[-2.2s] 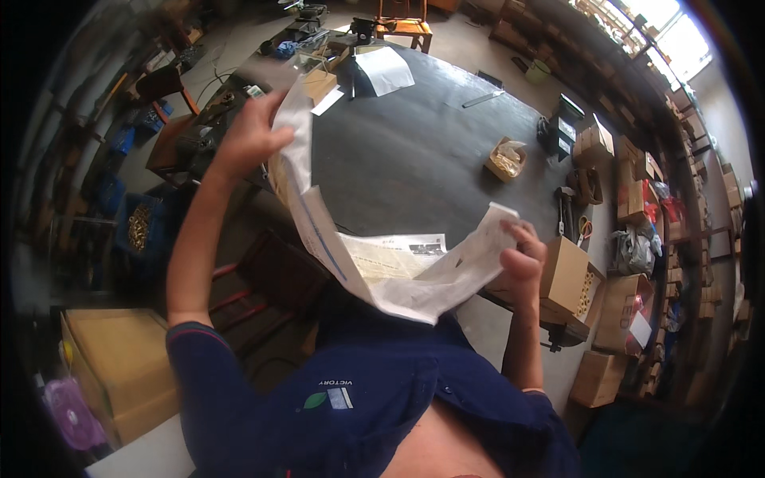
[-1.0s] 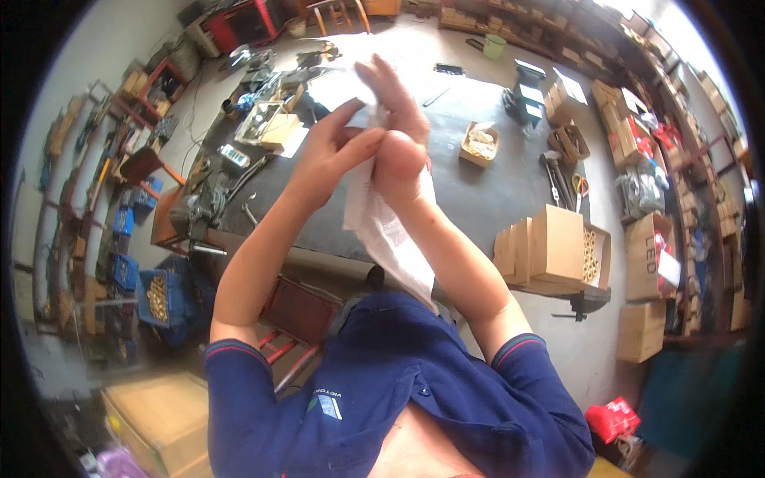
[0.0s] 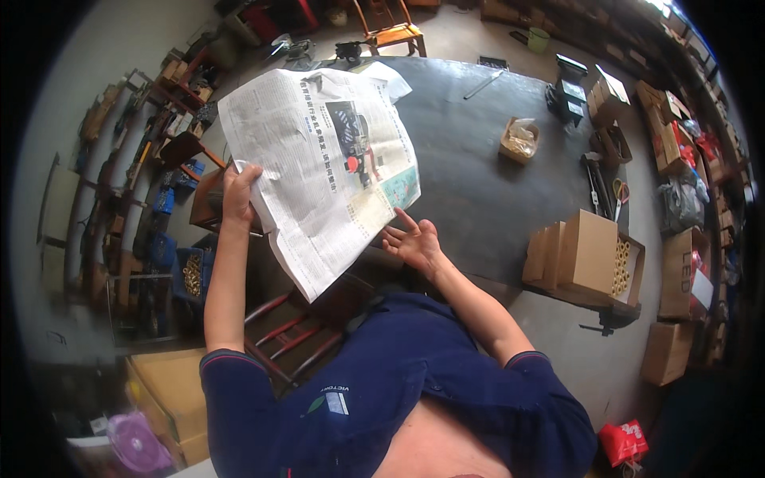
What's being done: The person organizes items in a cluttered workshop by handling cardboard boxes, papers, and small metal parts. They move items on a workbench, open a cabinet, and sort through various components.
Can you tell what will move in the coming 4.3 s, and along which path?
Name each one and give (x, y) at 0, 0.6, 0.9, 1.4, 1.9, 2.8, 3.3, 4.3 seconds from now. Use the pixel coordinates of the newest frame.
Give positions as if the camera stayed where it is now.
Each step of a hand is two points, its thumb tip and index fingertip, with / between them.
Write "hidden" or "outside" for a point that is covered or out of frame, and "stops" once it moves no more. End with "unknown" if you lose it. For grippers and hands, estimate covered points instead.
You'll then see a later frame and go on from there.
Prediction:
printed newspaper: (325, 167) (278, 173) (261, 142) (363, 170) (344, 186) (369, 206) (365, 196) (449, 208)
left hand: (257, 168)/(260, 152) (228, 172)/(239, 158) (216, 149)/(231, 137) (301, 166)/(305, 160) (287, 195)/(288, 192) (301, 234)/(303, 231) (301, 230)/(301, 228) (327, 238)/(331, 235)
right hand: (418, 219)/(394, 211) (353, 220)/(332, 218) (345, 191)/(324, 189) (425, 216)/(408, 218) (404, 209)/(387, 214) (415, 209)/(404, 207) (419, 209)/(414, 208) (490, 242)/(489, 243)

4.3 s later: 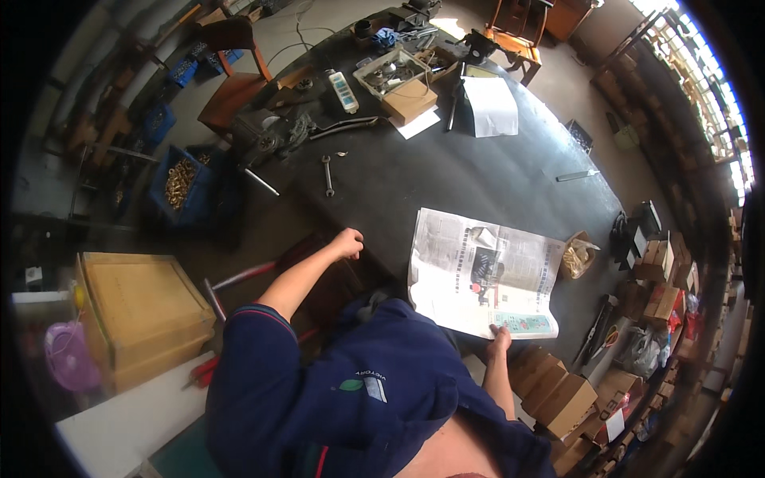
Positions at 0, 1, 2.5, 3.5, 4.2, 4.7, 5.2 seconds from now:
printed newspaper: (484, 272) (470, 285) (463, 267) (475, 272) (482, 267) (495, 288) (495, 288)
thin metal rod tool: hidden hidden (389, 110) (429, 179) (470, 228) (460, 320) (444, 384)
left hand: (359, 245)/(363, 240) (336, 115)/(334, 118) (380, 122)/(384, 126) (421, 194)/(427, 192) (440, 241)/(444, 243) (436, 304)/(433, 305) (436, 346)/(432, 344)
right hand: (501, 326)/(498, 323) (483, 334)/(479, 334) (467, 320)/(466, 320) (465, 321)/(465, 318) (470, 320)/(470, 320) (472, 343)/(469, 326) (442, 406)/(453, 394)

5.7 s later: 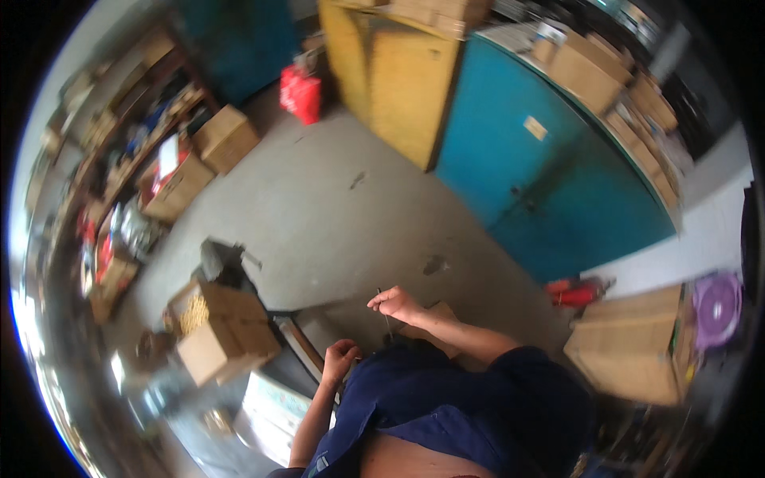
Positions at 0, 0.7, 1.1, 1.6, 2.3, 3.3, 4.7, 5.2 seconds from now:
thin metal rod tool: (386, 317) (504, 263) hidden hidden hidden (583, 236) (590, 221) (592, 222)
teal metal cabinet door: (576, 209) (576, 209) (576, 209) (596, 215) (602, 279) (607, 292) stops
left hand: (356, 350)/(357, 347) (358, 278)/(362, 276) (395, 230)/(401, 230) (449, 201)/(452, 203) (505, 175)/(507, 181) (574, 225)/(569, 225) (534, 182)/(535, 185) (530, 184)/(530, 186)
right hand: (384, 308)/(371, 306) (488, 268)/(487, 262) (584, 166)/(597, 154) (590, 164)/(599, 155) (608, 295)/(619, 284) (588, 251)/(589, 245) (582, 218)/(585, 219) (584, 220)/(587, 222)

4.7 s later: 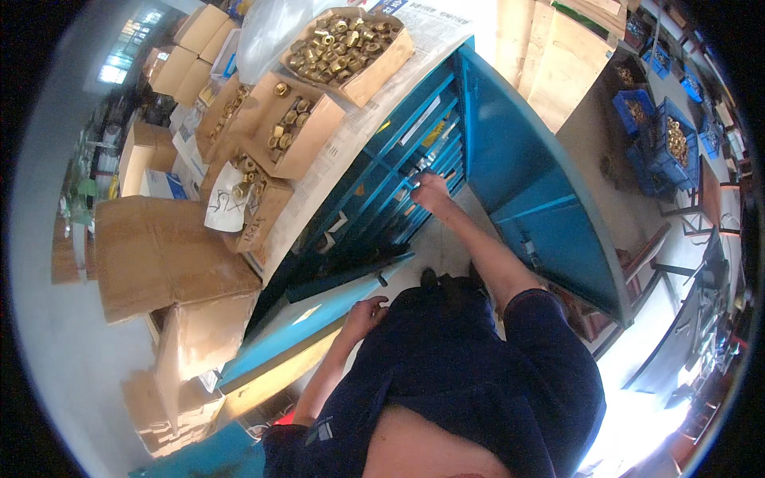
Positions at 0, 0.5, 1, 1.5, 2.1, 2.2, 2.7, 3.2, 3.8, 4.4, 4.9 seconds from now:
printed newspaper: (610, 430) (610, 430) (610, 430) (610, 430) (610, 430) (610, 430) (610, 430) (610, 430) (610, 430) (607, 435) (610, 445)
teal metal cabinet door: (538, 191) (538, 191) (538, 191) (547, 187) (500, 199) (486, 209) (418, 173) stops
left hand: (386, 311)/(385, 300) (386, 309)/(387, 299) (383, 314)/(383, 305) (385, 319)/(387, 310) (415, 344)/(419, 335) (427, 354)/(431, 345) (455, 371)/(461, 365) (482, 384)/(487, 378) (519, 409)/(520, 402) (540, 408)/(542, 401) (602, 406)/(595, 413)
right hand: (414, 193)/(414, 185) (417, 189)/(416, 179) (419, 183)/(420, 176) (537, 278)/(545, 273) (509, 324)/(526, 307) (491, 345)/(499, 328) (478, 431)/(476, 430) (499, 441)/(497, 437) (589, 414)/(592, 406) (605, 425)/(607, 419) outside/(569, 471)

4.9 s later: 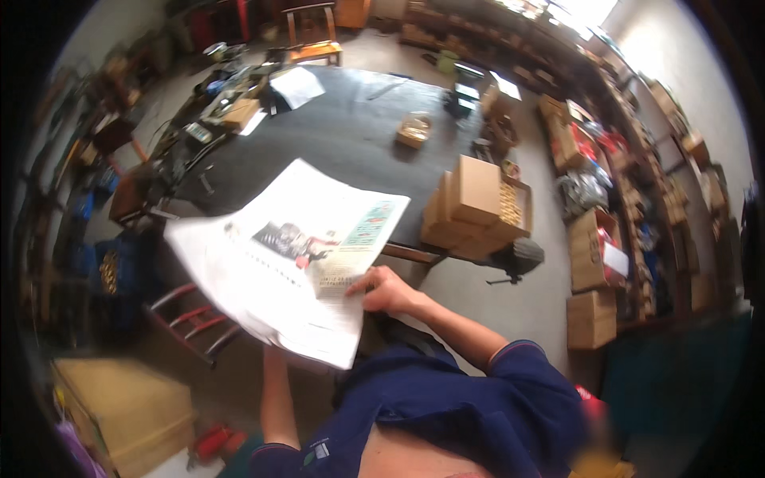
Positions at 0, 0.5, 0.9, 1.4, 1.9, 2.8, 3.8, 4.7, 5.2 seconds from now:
printed newspaper: (293, 251) (472, 152) (498, 122) (477, 160) (481, 167) stops
white printed paper form: (296, 86) (296, 86) (296, 86) (296, 86) (296, 86) (299, 85) (280, 138) (580, 306) (604, 322)
left hand: (275, 302)/(288, 299) (282, 227)/(306, 220) (324, 236)/(336, 239) (303, 273)/(307, 275) (270, 222)/(273, 225) (261, 269)/(262, 269) (274, 162)/(279, 155) (545, 306)/(553, 304) (589, 322)/(585, 324)
right hand: (373, 299)/(350, 289) (536, 169)/(516, 161) (546, 146)/(538, 141) (506, 185)/(506, 188) (505, 157)/(506, 160) (325, 90)/(321, 91) (285, 206)/(274, 190) (573, 328)/(574, 309) (590, 344)/(590, 335)

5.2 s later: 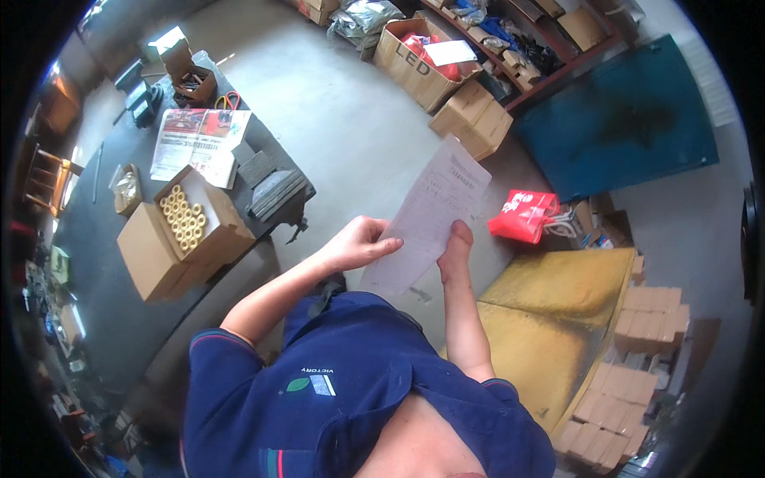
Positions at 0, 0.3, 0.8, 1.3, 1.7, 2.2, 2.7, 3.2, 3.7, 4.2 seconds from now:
white printed paper form: (430, 215) (429, 138) (422, 63) (384, 4) outside outside outside outside outside outside
left hand: (398, 241)/(400, 240) (401, 165)/(390, 176) (409, 81)/(406, 90) (345, 38)/(346, 42) outside outside outside outside outside outside
right hand: (450, 225)/(444, 208) (458, 165)/(449, 154) (455, 90)/(451, 80) (413, 4)/(391, 13) outside outside outside outside outside outside

